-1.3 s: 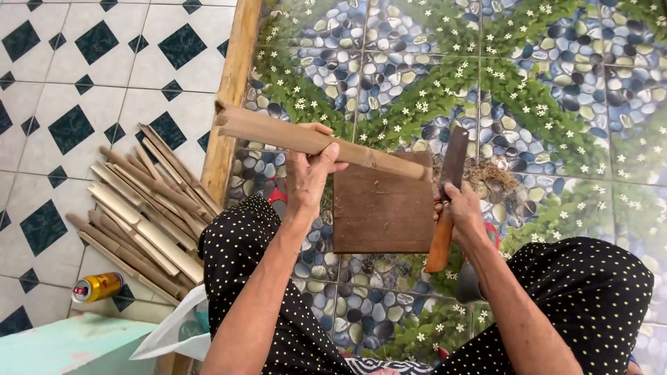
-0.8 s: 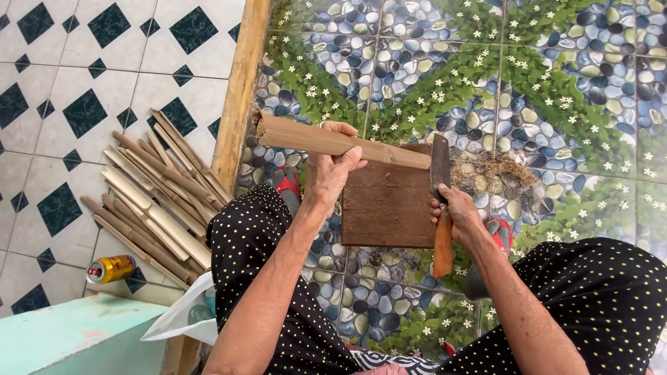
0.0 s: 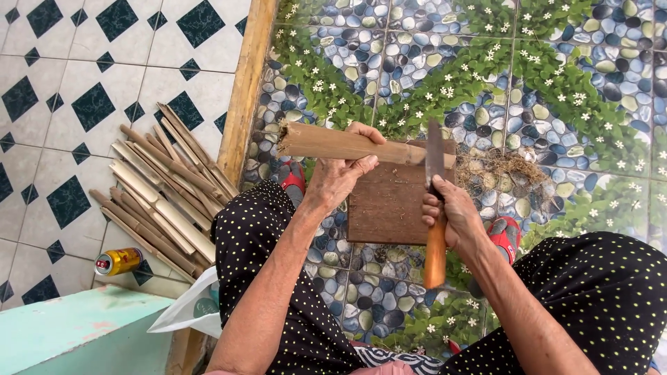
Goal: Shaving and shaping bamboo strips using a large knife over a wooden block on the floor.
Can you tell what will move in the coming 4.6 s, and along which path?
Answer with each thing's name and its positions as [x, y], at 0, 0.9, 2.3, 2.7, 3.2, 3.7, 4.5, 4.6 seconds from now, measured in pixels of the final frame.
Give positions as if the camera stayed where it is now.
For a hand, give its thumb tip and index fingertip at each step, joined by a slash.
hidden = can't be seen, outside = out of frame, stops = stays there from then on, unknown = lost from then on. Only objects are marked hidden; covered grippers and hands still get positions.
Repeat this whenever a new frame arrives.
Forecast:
left hand: [378, 149]/[380, 133] [382, 159]/[390, 149] [411, 173]/[423, 174] [388, 157]/[394, 147] [389, 157]/[395, 147] [385, 157]/[393, 148] [384, 152]/[389, 140] [385, 153]/[390, 142]
right hand: [434, 176]/[429, 186] [440, 176]/[437, 189] [461, 168]/[446, 172] [448, 174]/[438, 183] [429, 174]/[425, 190] [441, 178]/[434, 191] [430, 175]/[426, 190] [425, 177]/[426, 196]

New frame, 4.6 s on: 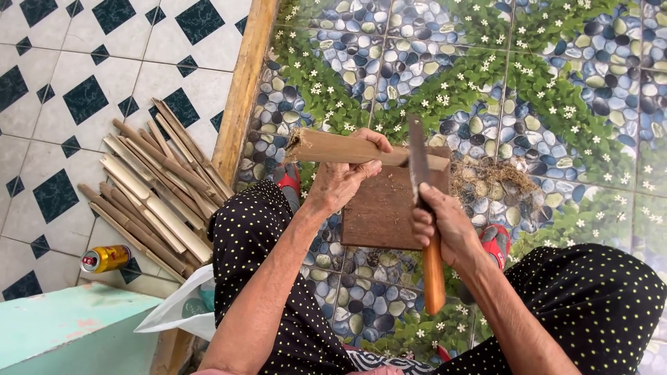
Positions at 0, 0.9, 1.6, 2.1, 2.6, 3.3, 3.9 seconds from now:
left hand: [385, 158]/[390, 148] [413, 181]/[437, 172] [390, 149]/[392, 145] [383, 157]/[372, 141] [345, 139]/[330, 119] [345, 138]/[332, 125] [356, 139]/[342, 128]
right hand: [423, 183]/[422, 202] [447, 175]/[456, 177] [469, 164]/[455, 163] [446, 184]/[439, 182] [427, 195]/[424, 191] [426, 190]/[423, 196] [393, 188]/[389, 196]

